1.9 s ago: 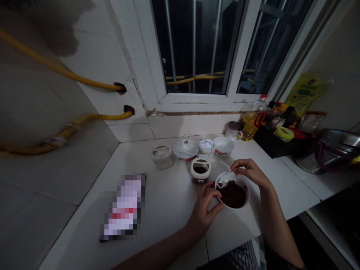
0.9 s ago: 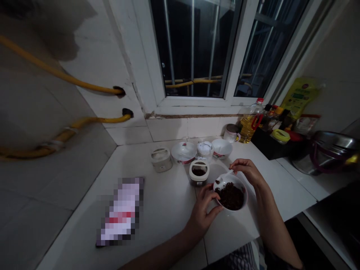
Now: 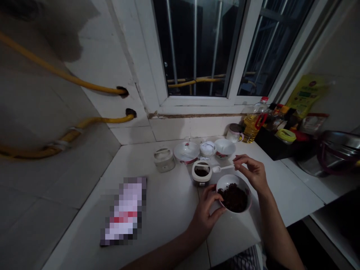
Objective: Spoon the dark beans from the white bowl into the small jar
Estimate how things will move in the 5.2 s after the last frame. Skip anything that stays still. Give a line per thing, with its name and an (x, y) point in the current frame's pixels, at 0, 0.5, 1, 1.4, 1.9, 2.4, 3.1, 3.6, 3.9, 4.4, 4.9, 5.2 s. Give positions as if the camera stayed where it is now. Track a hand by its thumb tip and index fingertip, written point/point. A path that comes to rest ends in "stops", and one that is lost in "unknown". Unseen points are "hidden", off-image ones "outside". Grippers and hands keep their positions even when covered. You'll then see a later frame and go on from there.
small white plastic spoon: (224, 168) (228, 178) (227, 180) (229, 178) (229, 179) (228, 178) (224, 165) (230, 174) (229, 178) (230, 177) (221, 165) (214, 169)
right hand: (236, 165)/(236, 168) (234, 177)/(233, 179) (232, 177)/(231, 178) (234, 176)/(234, 178) (234, 178)/(234, 179) (235, 176)/(234, 176) (233, 162)/(232, 162) (238, 167)/(240, 172) (231, 174)/(230, 178) (235, 170)/(235, 172) (230, 160)/(229, 161) (226, 166)/(222, 168)

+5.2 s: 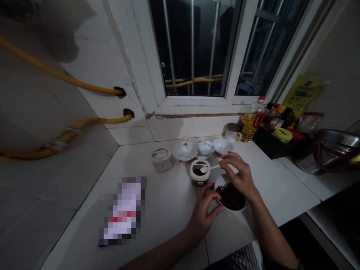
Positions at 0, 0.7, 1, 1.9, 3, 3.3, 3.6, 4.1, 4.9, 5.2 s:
small white plastic spoon: (211, 168) (225, 177) (226, 178) (218, 165) (228, 177) (229, 177) (224, 167) (223, 169) (228, 177) (229, 177)
right hand: (223, 165)/(219, 167) (230, 171)/(229, 174) (232, 170)/(232, 172) (227, 159)/(225, 160) (236, 169)/(233, 170) (237, 168)/(234, 170) (233, 161)/(230, 161) (234, 162)/(231, 163) (236, 169)/(232, 170) (236, 168)/(233, 170)

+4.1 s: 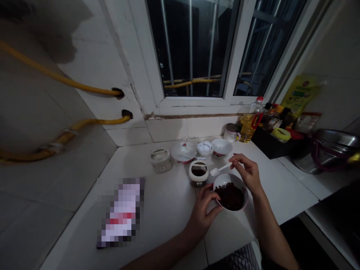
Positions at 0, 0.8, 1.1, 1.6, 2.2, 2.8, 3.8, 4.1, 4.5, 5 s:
small white plastic spoon: (222, 169) (227, 177) (228, 177) (209, 166) (224, 178) (227, 177) (214, 164) (215, 166) (225, 179) (227, 179)
right hand: (233, 162)/(230, 163) (235, 169)/(231, 170) (235, 168)/(232, 170) (221, 164)/(215, 165) (231, 174)/(227, 175) (233, 169)/(230, 171) (226, 158)/(222, 160) (228, 163)/(222, 165) (231, 173)/(227, 176) (233, 171)/(230, 172)

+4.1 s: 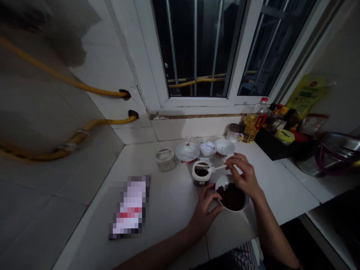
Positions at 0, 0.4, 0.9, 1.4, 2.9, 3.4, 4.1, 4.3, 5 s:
small white plastic spoon: (218, 168) (227, 180) (228, 180) (228, 179) (227, 179) (229, 179) (212, 164) (208, 169) (226, 180)
right hand: (230, 166)/(224, 167) (233, 174)/(228, 177) (235, 172)/(232, 174) (234, 172)/(231, 175) (231, 176)/(227, 178) (236, 172)/(234, 174) (225, 163)/(220, 164) (220, 168)/(213, 169) (233, 174)/(229, 176)

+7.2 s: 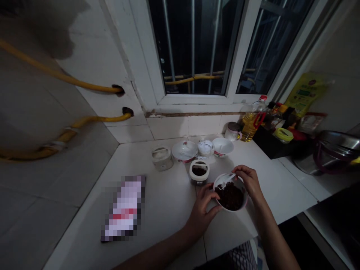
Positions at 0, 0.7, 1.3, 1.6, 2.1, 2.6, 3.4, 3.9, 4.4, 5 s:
small white plastic spoon: (228, 179) (211, 165) (235, 177) (228, 184) (227, 180) (228, 179) (216, 166) (223, 179) stops
right hand: (236, 172)/(234, 173) (223, 162)/(219, 162) (242, 172)/(237, 174) (237, 177)/(230, 179) (233, 174)/(229, 176) (236, 172)/(234, 173) (229, 164)/(223, 165) (230, 173)/(225, 176) (234, 170)/(231, 171) (231, 172)/(228, 174)

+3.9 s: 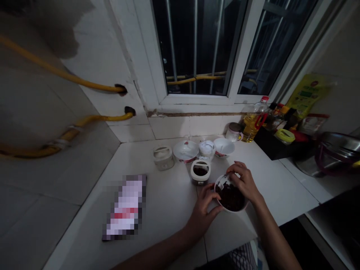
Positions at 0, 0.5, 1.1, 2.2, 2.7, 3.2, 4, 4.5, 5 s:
small white plastic spoon: (224, 179) (227, 179) (227, 181) (216, 166) (226, 180) (228, 179) (209, 167) (232, 178) (229, 180)
right hand: (231, 173)/(226, 177) (235, 171)/(232, 172) (232, 173)/(230, 175) (230, 165)/(224, 165) (232, 176)/(227, 178) (236, 172)/(234, 173) (221, 168)/(213, 168) (239, 174)/(234, 175) (238, 173)/(235, 175)

